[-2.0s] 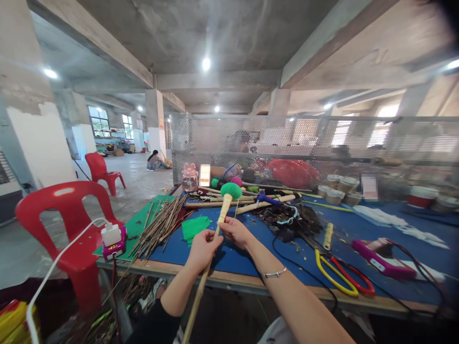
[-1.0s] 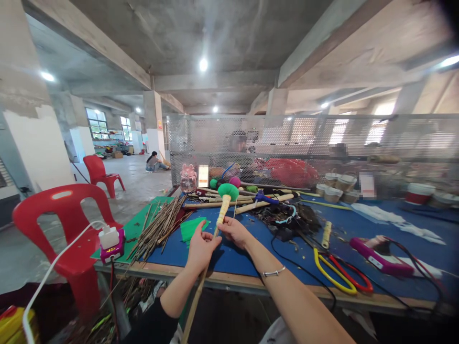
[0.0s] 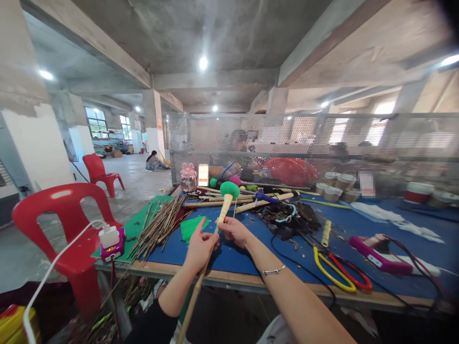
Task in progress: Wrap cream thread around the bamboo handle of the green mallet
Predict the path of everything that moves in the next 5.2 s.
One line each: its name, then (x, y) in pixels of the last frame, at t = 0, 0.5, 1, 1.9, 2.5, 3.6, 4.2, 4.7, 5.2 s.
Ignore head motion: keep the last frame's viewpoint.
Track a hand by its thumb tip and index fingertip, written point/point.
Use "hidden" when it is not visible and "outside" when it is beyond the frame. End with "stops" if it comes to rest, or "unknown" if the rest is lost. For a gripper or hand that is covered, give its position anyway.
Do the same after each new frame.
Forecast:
left hand: (220, 233)/(205, 219) (219, 231)/(204, 219) (219, 231)/(206, 220) (219, 230)/(206, 220) (220, 231)/(208, 220) (218, 231)/(205, 218) (223, 228)/(218, 220) (216, 225)/(215, 224) (215, 226)/(216, 225)

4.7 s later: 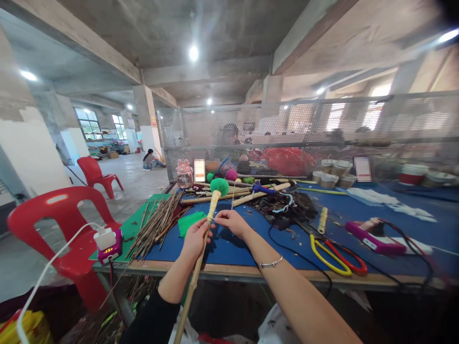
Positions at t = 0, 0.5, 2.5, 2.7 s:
green-headed bamboo mallet: (202, 248) (202, 249) hidden (190, 220)
cream thread: (232, 203) (233, 202) (232, 216) (227, 221)
right hand: (214, 220)/(216, 222) (214, 219)/(215, 219) (242, 159)/(234, 156) (247, 170)/(249, 170)

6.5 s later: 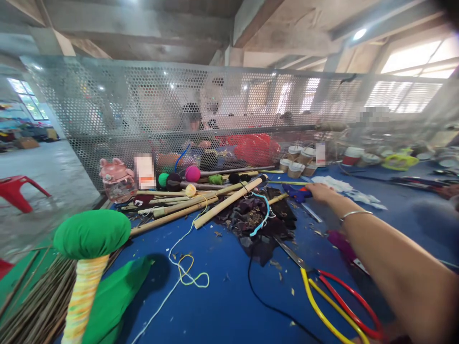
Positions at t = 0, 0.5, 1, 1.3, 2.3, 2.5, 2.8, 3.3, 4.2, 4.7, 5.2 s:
cream thread: (183, 271) (183, 271) (183, 271) (183, 271) (176, 284) (177, 284) (177, 283) (178, 281) (175, 272) (175, 274) (168, 278)
right hand: (312, 192)/(304, 191) (305, 195)/(300, 195) (271, 193)/(270, 187) (130, 330)/(138, 298) (137, 328)/(149, 302) (140, 324)/(150, 303) (139, 326)/(146, 306) (143, 326)/(148, 303) (145, 325)/(156, 297) (140, 331)/(152, 302) outside/(142, 315)

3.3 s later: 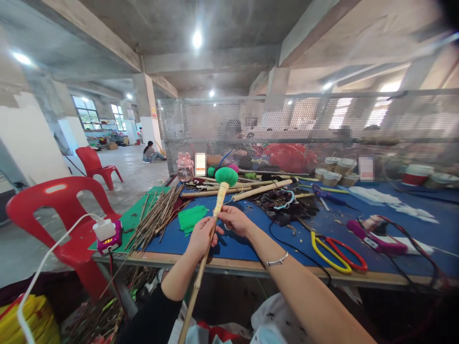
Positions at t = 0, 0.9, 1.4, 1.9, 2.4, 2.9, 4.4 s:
left hand: (217, 217)/(218, 222) (223, 224)/(218, 220) (224, 222)/(218, 218) (214, 218)/(217, 222) (218, 221)/(216, 220) (221, 222)/(210, 215) (223, 209)/(224, 207)

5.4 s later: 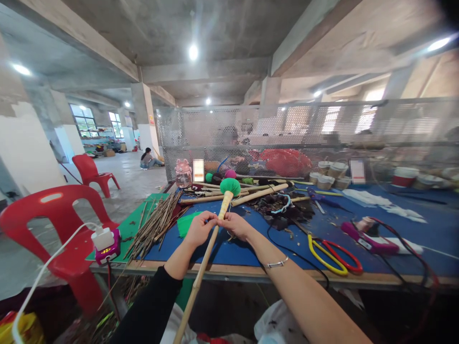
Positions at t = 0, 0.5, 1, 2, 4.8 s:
cream thread: (229, 234) (229, 232) (231, 231) (231, 231) (227, 225)
left hand: (217, 220)/(219, 222) (205, 212)/(205, 216) (224, 236)/(218, 232) (226, 232)/(220, 232) (221, 221)/(222, 222)

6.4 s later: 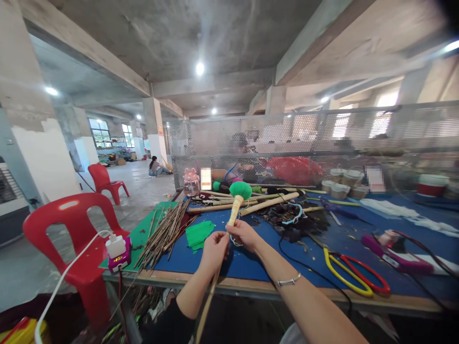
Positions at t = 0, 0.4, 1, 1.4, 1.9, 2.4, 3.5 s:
cream thread: (235, 240) (237, 241) (239, 224) (239, 220) stops
left hand: (231, 234)/(228, 238) (230, 233)/(227, 239) (231, 235)/(222, 231) (232, 236)/(220, 226) stops

